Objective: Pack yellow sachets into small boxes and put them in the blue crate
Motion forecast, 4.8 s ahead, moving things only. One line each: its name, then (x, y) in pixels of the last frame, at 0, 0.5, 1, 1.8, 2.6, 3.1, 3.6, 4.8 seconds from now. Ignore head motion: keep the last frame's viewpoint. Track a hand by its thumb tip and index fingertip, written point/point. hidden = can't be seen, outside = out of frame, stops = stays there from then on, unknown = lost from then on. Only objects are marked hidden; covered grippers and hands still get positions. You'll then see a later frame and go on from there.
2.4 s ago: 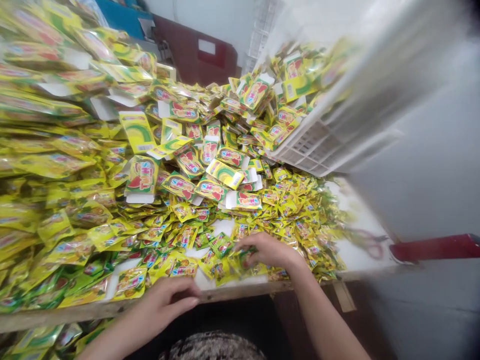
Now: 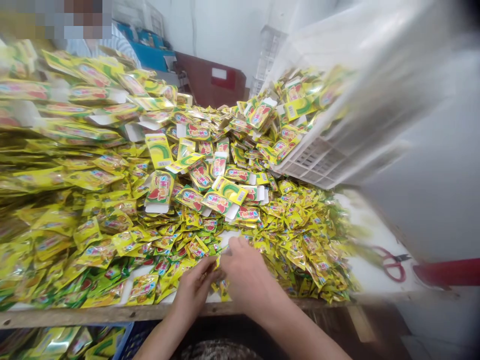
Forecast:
small yellow-green box: (217, 272) (214, 274) (221, 271) (221, 275) (220, 280) (153, 317) hidden hidden
small yellow-green box: (217, 202) (217, 202) (217, 202) (217, 202) (217, 202) (217, 202) (217, 202) (225, 266)
bunch of yellow and green sachets: (223, 257) (214, 261) (222, 257) hidden hidden hidden hidden hidden
bunch of yellow and green sachets: hidden hidden hidden hidden hidden (243, 246) (223, 252) (240, 251)
left hand: (219, 272)/(223, 264) (221, 270)/(223, 257) (225, 272)/(226, 262) (213, 264)/(214, 258) (215, 274)/(223, 267) (179, 282)/(179, 269) unknown
right hand: (229, 269)/(226, 270) (228, 252)/(223, 256) (224, 263)/(227, 265) (227, 259)/(223, 260) (226, 272)/(225, 269) (246, 245)/(245, 237) (229, 262)/(226, 255) (244, 251)/(242, 253)

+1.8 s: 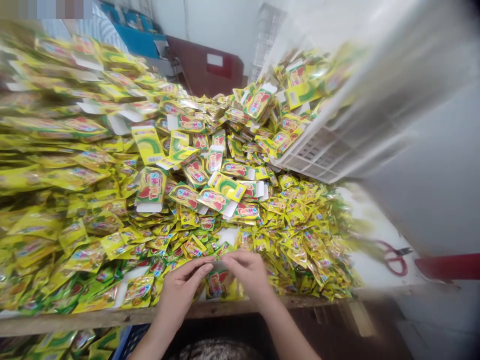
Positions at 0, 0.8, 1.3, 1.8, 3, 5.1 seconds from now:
small yellow-green box: (218, 278) (217, 283) (144, 326) hidden hidden hidden
small yellow-green box: (215, 200) (215, 200) (215, 200) (215, 200) (223, 266) (203, 288)
bunch of yellow and green sachets: hidden hidden (241, 244) (221, 252) (238, 252) hidden
left hand: (209, 266)/(211, 259) (211, 276)/(220, 270) (172, 287)/(172, 273) unknown
right hand: (224, 261)/(220, 262) (223, 275)/(222, 272) (245, 244)/(244, 236) (227, 261)/(224, 255) (242, 252)/(240, 254) (210, 281)/(206, 277)

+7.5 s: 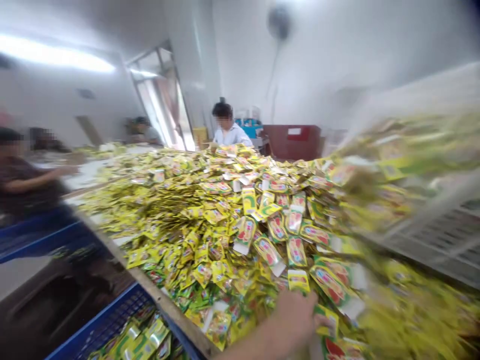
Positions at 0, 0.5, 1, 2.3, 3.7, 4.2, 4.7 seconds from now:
small yellow-green box: (343, 349) (317, 357) outside outside outside hidden hidden
small yellow-green box: (321, 320) (313, 320) (313, 308) stops
left hand: (328, 318)/(318, 302) outside/(294, 320) (284, 349)/(286, 330) (283, 347)/(293, 341) (283, 355)/(290, 342) unknown

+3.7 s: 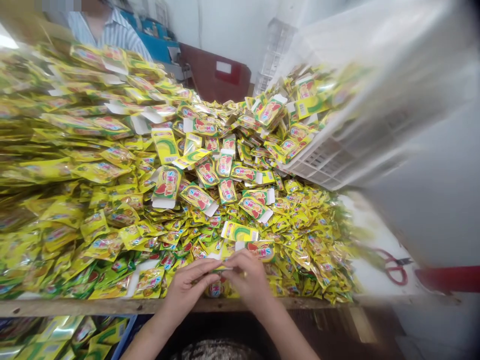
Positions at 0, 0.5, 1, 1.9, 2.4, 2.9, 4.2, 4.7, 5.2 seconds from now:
small yellow-green box: (259, 251) (259, 251) (259, 251) (259, 251) (259, 251) (259, 251) (248, 276) (243, 280) (240, 273)
bunch of yellow and green sachets: hidden (239, 284) (226, 283) (234, 256) (226, 259) (231, 258) (249, 252) (241, 256) hidden
right hand: (224, 275)/(224, 269) (250, 269)/(244, 267) (231, 279)/(227, 274) (242, 252)/(247, 253) (234, 254)/(234, 249) (236, 253)/(240, 245) (257, 252)/(254, 243) (254, 268)/(246, 268) (239, 273)/(244, 275)

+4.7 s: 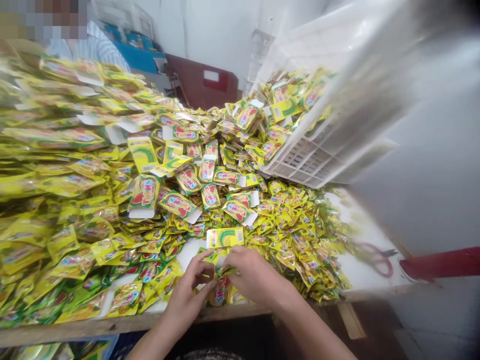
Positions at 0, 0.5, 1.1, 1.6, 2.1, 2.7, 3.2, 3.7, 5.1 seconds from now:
small yellow-green box: (225, 238) (225, 238) (225, 238) (225, 238) (225, 238) (225, 238) (225, 238) (225, 238) (210, 278)
bunch of yellow and green sachets: hidden hidden hidden hidden hidden (234, 294) (243, 284) (201, 258) (233, 257)
left hand: (219, 279)/(217, 256) (226, 282)/(229, 268) (209, 274)/(218, 263) (204, 298)/(208, 286) (212, 265)/(217, 265) (216, 273)/(218, 267) unknown
right hand: (232, 274)/(224, 274) (218, 280)/(224, 282) (231, 273)/(229, 273) unknown

